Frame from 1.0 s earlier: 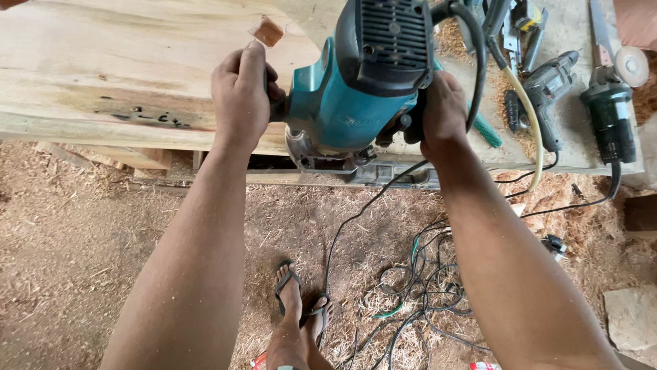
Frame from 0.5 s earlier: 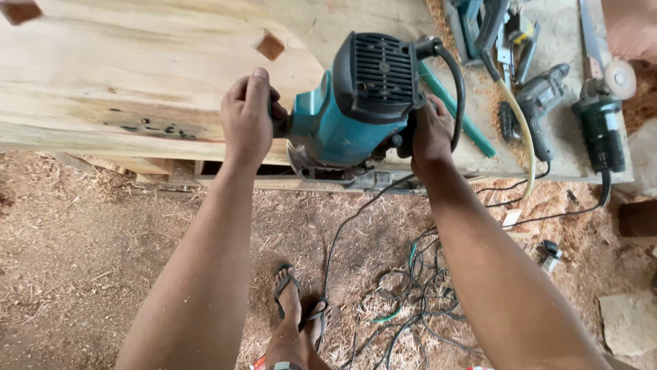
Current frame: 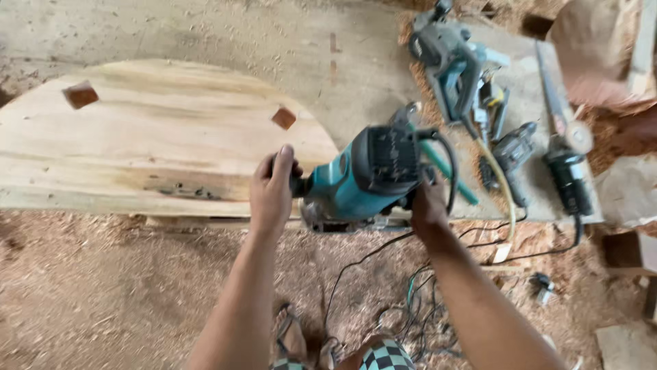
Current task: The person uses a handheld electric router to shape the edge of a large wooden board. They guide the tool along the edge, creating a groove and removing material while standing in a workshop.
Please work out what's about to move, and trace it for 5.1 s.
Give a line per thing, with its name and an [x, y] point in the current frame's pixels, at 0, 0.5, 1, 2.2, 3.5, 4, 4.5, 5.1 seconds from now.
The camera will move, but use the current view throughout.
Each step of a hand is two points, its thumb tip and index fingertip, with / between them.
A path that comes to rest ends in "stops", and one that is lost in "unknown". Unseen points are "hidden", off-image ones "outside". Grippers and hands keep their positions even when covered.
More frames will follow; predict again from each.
teal and black electric router: [361, 179] [360, 189] [392, 217] [358, 227] [354, 226] [353, 226] [349, 226] [347, 224]
left hand: [285, 150]/[297, 163] [270, 189]/[289, 201] [346, 306]/[355, 284] [339, 313]/[357, 313] [337, 316]/[347, 302] [342, 316]/[351, 302] [336, 317]/[345, 304] [334, 316]/[345, 303]
right hand: [419, 166]/[413, 166] [412, 153]/[407, 151] [393, 138]/[379, 142] [353, 159]/[354, 173] [340, 159]/[341, 170] [338, 160]/[326, 168] [331, 155]/[329, 166] [329, 159]/[321, 168]

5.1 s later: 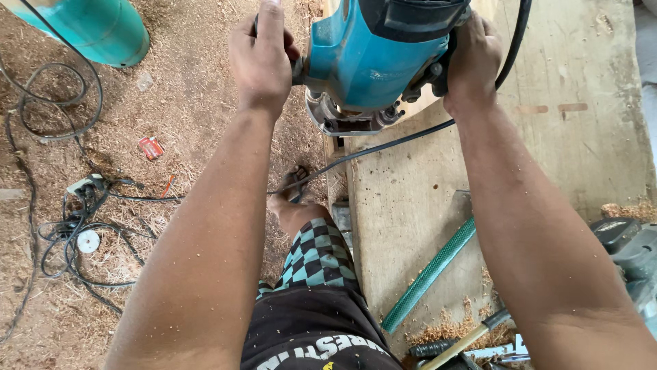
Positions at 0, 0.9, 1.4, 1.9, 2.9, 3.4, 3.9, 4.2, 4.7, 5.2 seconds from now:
right hand: [467, 8]/[450, 16] [471, 8]/[450, 12] [465, 5]/[447, 13] [461, 12]/[445, 22] [458, 15]/[436, 23] [462, 14]/[446, 23] [463, 15]/[443, 27] [462, 17]/[440, 21] [465, 10]/[445, 12] [466, 6]/[444, 10]

